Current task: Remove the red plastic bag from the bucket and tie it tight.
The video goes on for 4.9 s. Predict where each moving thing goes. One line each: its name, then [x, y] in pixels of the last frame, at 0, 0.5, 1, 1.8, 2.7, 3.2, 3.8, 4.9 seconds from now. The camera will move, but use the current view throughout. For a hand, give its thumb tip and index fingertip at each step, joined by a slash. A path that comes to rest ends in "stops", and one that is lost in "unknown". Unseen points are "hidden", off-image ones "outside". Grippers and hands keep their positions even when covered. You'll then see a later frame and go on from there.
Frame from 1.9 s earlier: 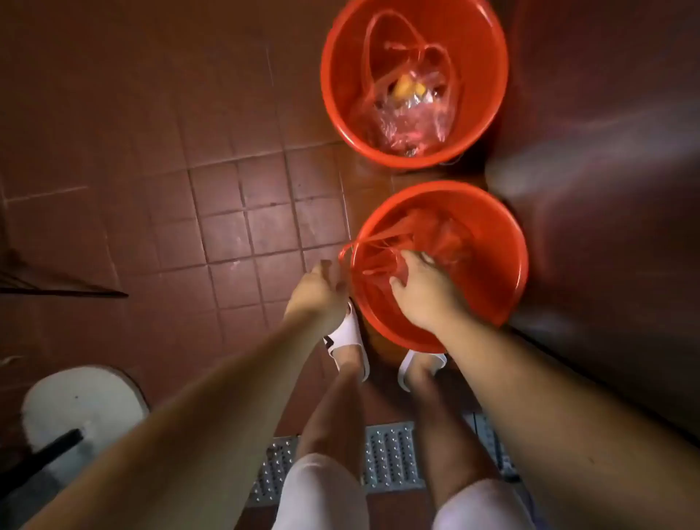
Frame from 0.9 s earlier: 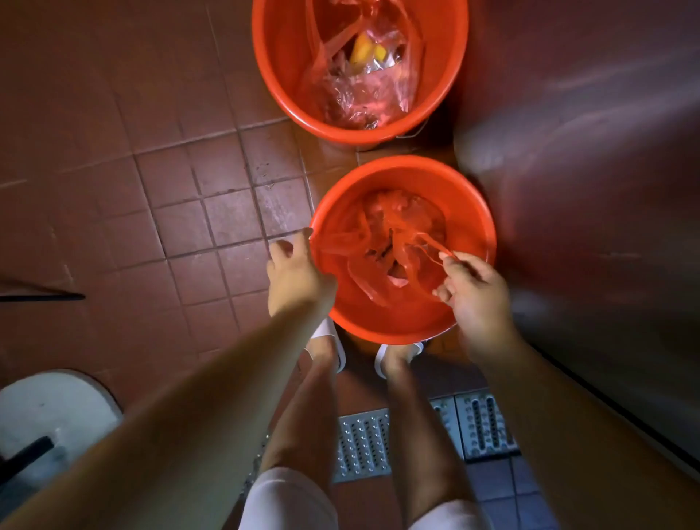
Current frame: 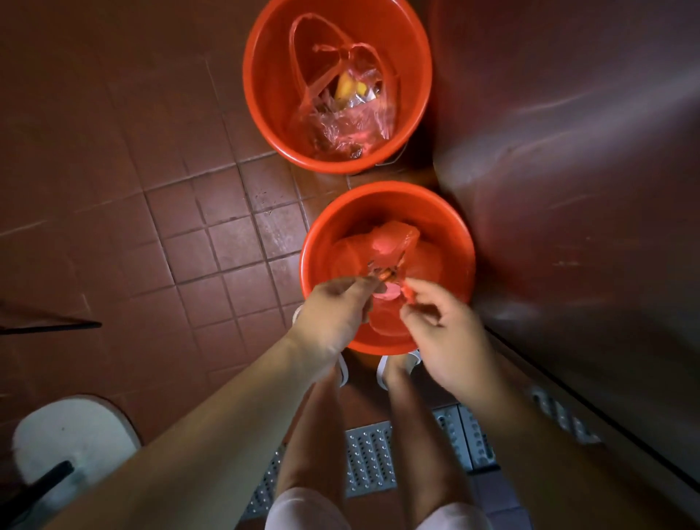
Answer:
left hand: [373, 275]/[387, 296] [392, 280]/[392, 300] [345, 241]/[340, 259] [367, 262]/[368, 262] [374, 251]/[384, 245] [365, 250]/[363, 251] [307, 252]/[288, 275] [396, 308]/[399, 317]
right hand: [401, 308]/[400, 281] [379, 311]/[381, 284] [385, 254]/[381, 259] [390, 223]/[376, 241] [378, 250]/[376, 246] [397, 257]/[398, 252] [442, 296]/[435, 322] [415, 296]/[417, 316]

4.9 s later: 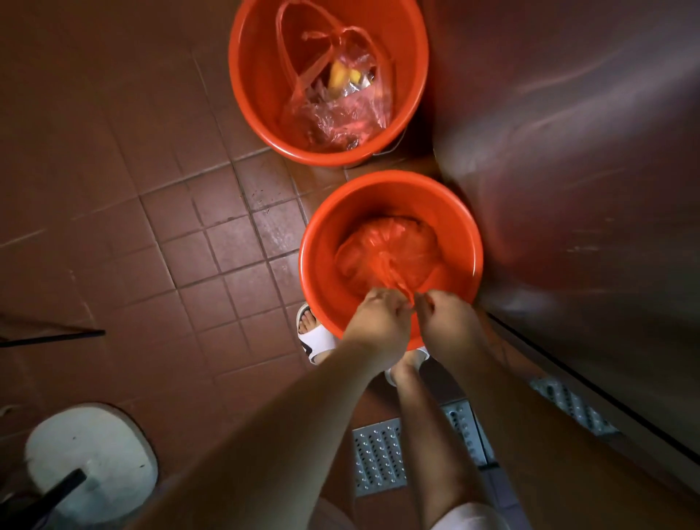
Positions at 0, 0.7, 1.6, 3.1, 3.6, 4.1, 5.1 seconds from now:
red plastic bag with yellow scraps: [341, 101] [341, 101] [337, 101] [321, 70] [303, 52] [317, 62] [308, 74]
left hand: [401, 304]/[404, 313] [307, 153]/[312, 143] [306, 53]/[279, 46] [311, 49]/[310, 57] [291, 29]/[297, 30] [288, 20]/[295, 33] [226, 42]/[233, 39]
right hand: [420, 291]/[423, 311] [363, 87]/[368, 97] [350, 63]/[354, 47] [322, 36]/[308, 16] [289, 49]/[288, 60] [307, 20]/[304, 13] [355, 27]/[347, 37]

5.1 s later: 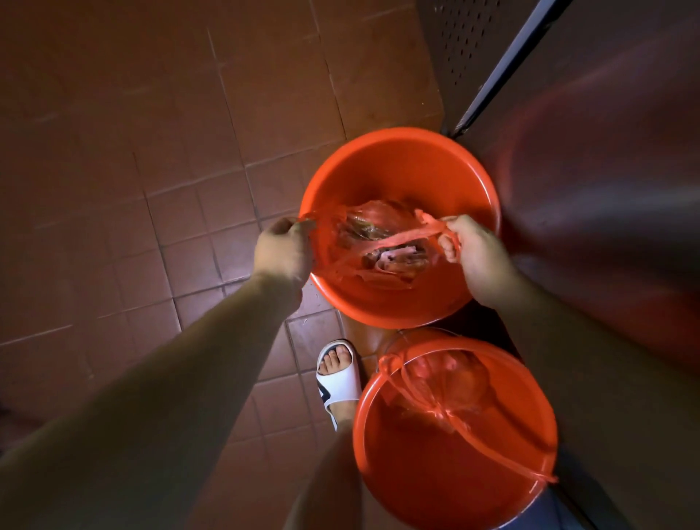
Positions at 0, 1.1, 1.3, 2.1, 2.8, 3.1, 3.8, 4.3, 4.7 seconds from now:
left hand: [309, 227]/[317, 226] [278, 229]/[284, 230] [304, 212]/[317, 213] [348, 235]/[361, 237] [364, 247]/[367, 241] [394, 260]/[395, 254] [379, 241]/[386, 225] [346, 213]/[344, 230] [278, 214]/[277, 227]
right hand: [444, 226]/[433, 229] [457, 278]/[476, 295] [491, 218]/[488, 229] [419, 231]/[410, 232] [387, 224]/[387, 248] [401, 205]/[392, 209] [389, 240]/[388, 232] [408, 230]/[410, 217] [477, 260]/[468, 278]

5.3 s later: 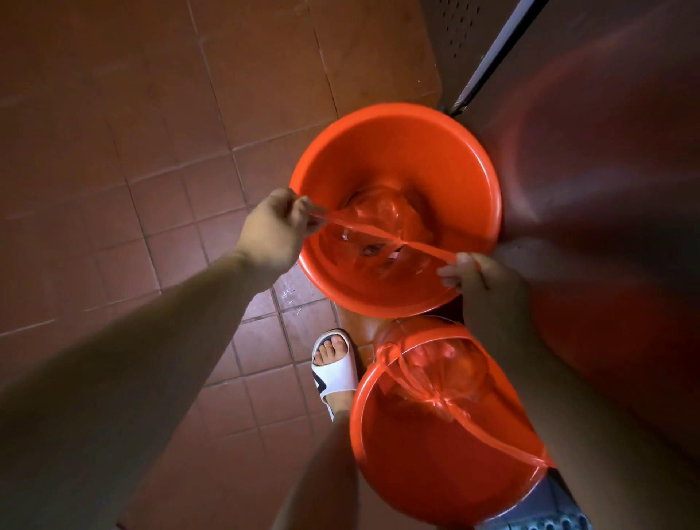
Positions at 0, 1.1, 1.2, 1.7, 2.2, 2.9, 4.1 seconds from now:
red plastic bag with scraps: [436, 374] [436, 374] [436, 374] [436, 374] [436, 374] [440, 392] [427, 408]
red plastic bag with yellow scraps: [380, 232] [392, 233] [392, 232] [390, 232] [398, 244] [402, 272] [399, 278]
left hand: [301, 200]/[309, 215] [371, 199]/[367, 211] [367, 191]/[366, 203] [374, 206]/[376, 221] [384, 235]/[390, 250] [388, 304]/[390, 321] [380, 297]/[390, 314]
right hand: [467, 254]/[444, 270] [429, 218]/[418, 230] [430, 216]/[421, 232] [417, 226]/[411, 232] [436, 325]/[414, 295] [489, 431]/[493, 435] [467, 396]/[455, 404]

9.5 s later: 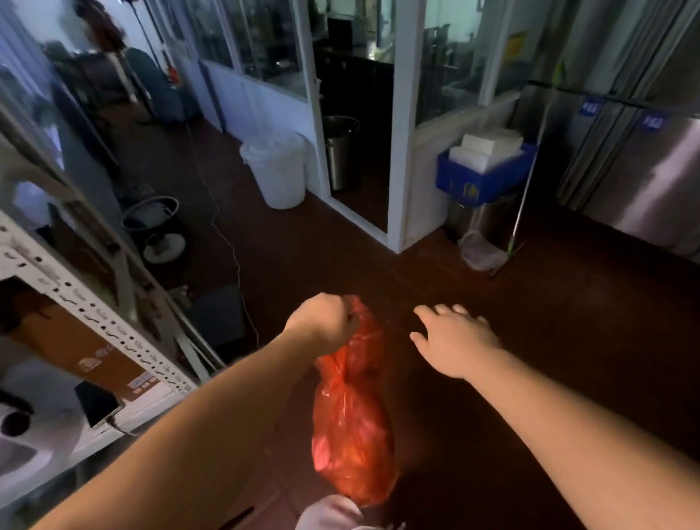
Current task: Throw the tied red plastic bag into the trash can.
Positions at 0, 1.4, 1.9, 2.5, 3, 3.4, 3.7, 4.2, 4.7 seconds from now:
red plastic bag with scraps: [354, 439] [307, 149] [270, 129] [245, 103] [219, 102] [200, 97] [201, 90] [218, 99] [233, 111]
red plastic bag with yellow scraps: [359, 333] [281, 157] [251, 136] [224, 106] [196, 103] [170, 87] [175, 77] [201, 89] [230, 99]
left hand: [352, 314]/[340, 324] [275, 127]/[275, 133] [250, 112]/[249, 116] [218, 90]/[219, 91] [197, 90]/[196, 92] [190, 84]/[189, 87] [191, 77]/[188, 78] [214, 87]/[211, 91] [231, 104]/[228, 106]
right hand: [413, 329]/[416, 307] [301, 120]/[299, 118] [273, 101]/[274, 100] [248, 90]/[248, 91] [227, 90]/[230, 91] [228, 91]/[232, 93] [234, 88]/[238, 90] [245, 87]/[251, 90] [255, 109]/[261, 114]

